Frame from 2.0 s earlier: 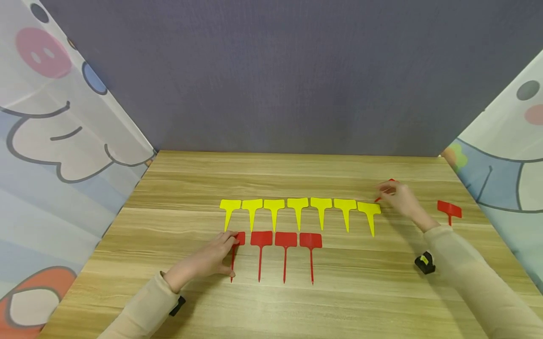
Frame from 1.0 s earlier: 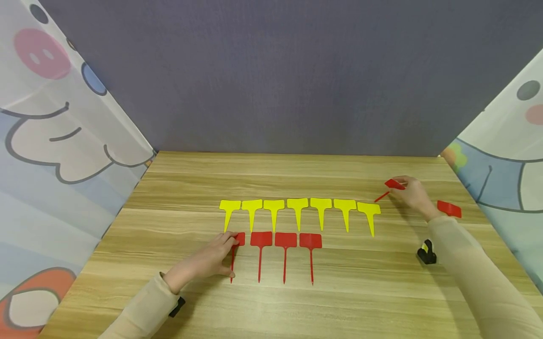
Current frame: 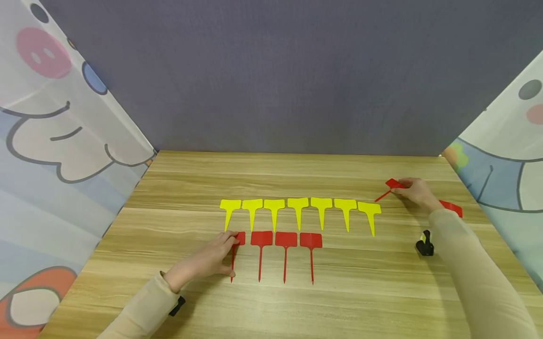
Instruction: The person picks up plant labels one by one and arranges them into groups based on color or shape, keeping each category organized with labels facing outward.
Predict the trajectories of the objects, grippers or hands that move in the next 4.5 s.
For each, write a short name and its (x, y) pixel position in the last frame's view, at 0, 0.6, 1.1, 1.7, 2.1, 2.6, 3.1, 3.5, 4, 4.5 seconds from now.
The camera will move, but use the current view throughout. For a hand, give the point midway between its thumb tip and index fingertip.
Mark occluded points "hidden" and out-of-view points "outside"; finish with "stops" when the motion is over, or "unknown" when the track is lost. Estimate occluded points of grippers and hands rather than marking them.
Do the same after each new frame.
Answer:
red T-shaped plant label: (392, 188) (389, 188) (388, 188) (392, 188) (395, 188) (390, 186) (380, 187) (371, 189) (362, 194) (356, 200)
right hand: (401, 186) (399, 188) (399, 186) (404, 184) (409, 183) (406, 182) (395, 182) (385, 184) (370, 187) (364, 193)

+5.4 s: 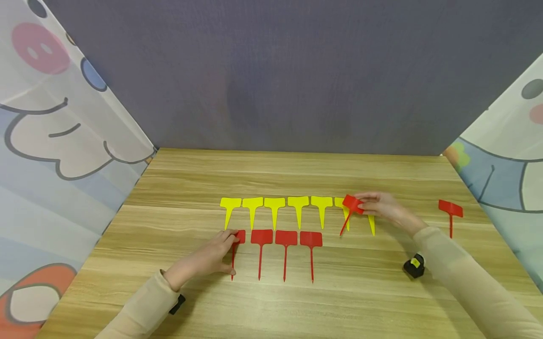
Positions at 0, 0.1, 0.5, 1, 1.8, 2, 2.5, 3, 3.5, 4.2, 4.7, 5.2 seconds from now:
red T-shaped plant label: (351, 209) (350, 211) (346, 220) (342, 232) (345, 243) (345, 244) (342, 245) (338, 246) stops
right hand: (361, 203) (359, 205) (353, 214) (348, 224) (349, 235) (349, 237) (346, 238) (341, 239) (339, 241) (342, 238) (367, 221) (390, 213)

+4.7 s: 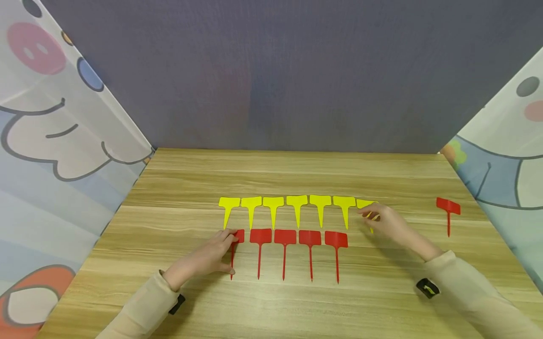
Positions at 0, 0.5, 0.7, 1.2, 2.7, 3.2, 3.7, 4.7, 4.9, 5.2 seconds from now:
right hand: (366, 220) (389, 211) (398, 209) (419, 205) (454, 204) (452, 200) (450, 203) (450, 205) unknown

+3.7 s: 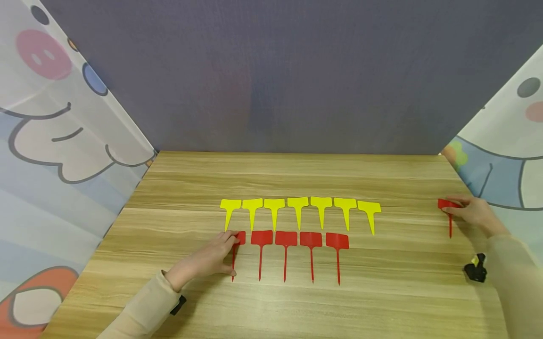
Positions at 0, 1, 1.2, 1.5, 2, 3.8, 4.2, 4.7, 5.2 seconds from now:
red T-shaped plant label: (450, 212) (449, 211) (449, 211) (449, 211) (450, 210) (424, 210) (412, 210) (400, 215) (387, 219)

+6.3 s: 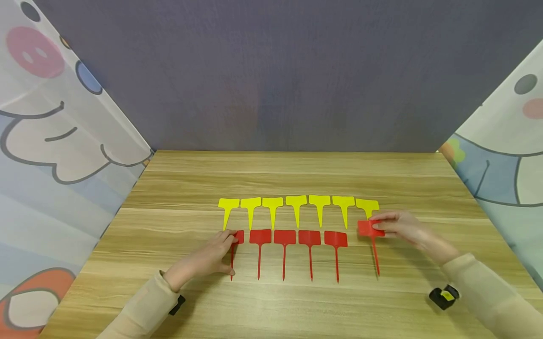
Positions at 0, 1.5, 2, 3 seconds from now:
red T-shaped plant label: (372, 235) (366, 245) stops
right hand: (375, 227) (367, 238) stops

